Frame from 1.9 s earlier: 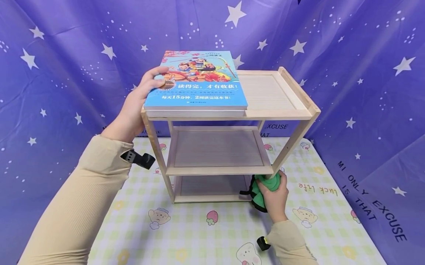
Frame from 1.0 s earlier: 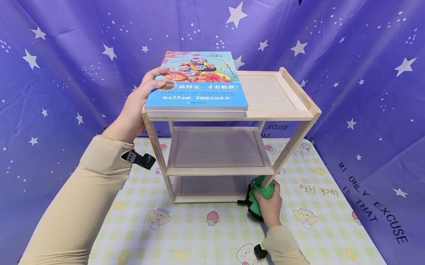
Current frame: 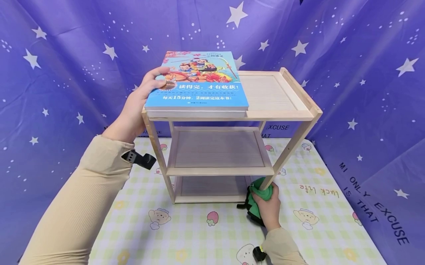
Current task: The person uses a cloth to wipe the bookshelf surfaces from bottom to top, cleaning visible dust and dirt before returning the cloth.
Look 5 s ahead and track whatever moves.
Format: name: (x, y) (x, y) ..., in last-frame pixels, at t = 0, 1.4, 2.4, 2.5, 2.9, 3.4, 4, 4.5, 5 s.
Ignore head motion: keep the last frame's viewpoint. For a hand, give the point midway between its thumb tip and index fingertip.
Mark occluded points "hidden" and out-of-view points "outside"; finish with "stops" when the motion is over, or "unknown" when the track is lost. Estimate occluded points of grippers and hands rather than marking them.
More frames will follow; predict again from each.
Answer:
green cloth with black trim: (258, 196) (270, 184) (265, 191) (263, 192) (260, 195) (259, 196) (260, 198) (263, 207) (252, 219)
right hand: (267, 187) (280, 169) (274, 176) (272, 179) (269, 184) (267, 187) (269, 190) (273, 198) (258, 207)

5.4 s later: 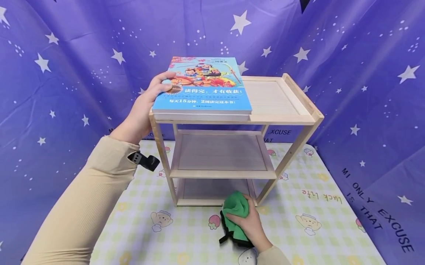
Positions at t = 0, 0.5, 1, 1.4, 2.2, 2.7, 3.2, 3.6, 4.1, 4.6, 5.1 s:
green cloth with black trim: (235, 216) (221, 207) (212, 203) (201, 202) (178, 198) (172, 196) (171, 196) (172, 196) (174, 200) (177, 203) (178, 203)
right hand: (239, 204) (223, 195) (214, 190) (202, 188) (177, 187) (169, 184) (170, 184) (172, 183) (174, 189) (175, 196) (178, 195)

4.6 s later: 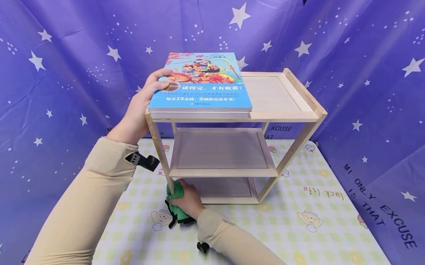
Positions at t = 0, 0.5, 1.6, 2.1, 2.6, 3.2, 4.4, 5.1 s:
green cloth with black trim: (177, 201) (179, 201) (179, 193) (178, 188) (178, 188) (177, 189) (178, 196) (178, 198)
right hand: (175, 194) (179, 193) (181, 184) (175, 178) (173, 179) (175, 182) (178, 190) (179, 190)

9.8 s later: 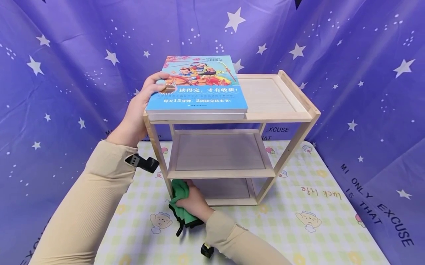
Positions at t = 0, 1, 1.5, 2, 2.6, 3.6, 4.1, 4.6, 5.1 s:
green cloth with black trim: (181, 202) (187, 204) (194, 201) (208, 175) (212, 159) (195, 160) (193, 159) (193, 154) (191, 151)
right hand: (183, 192) (188, 196) (194, 194) (209, 164) (212, 144) (191, 163) (189, 163) (185, 157) (182, 151)

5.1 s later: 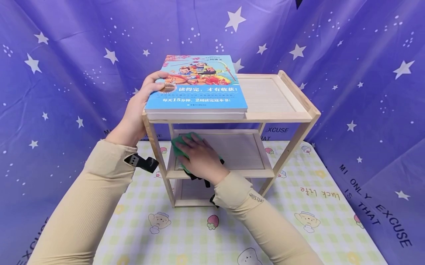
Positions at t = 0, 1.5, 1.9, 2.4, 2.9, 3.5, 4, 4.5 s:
green cloth with black trim: (190, 151) (188, 151) (188, 156) (188, 165) (189, 165) (209, 165) (226, 165) (242, 165)
right hand: (181, 151) (180, 154) (179, 161) (175, 173) (176, 174) (201, 172) (222, 170) (238, 169)

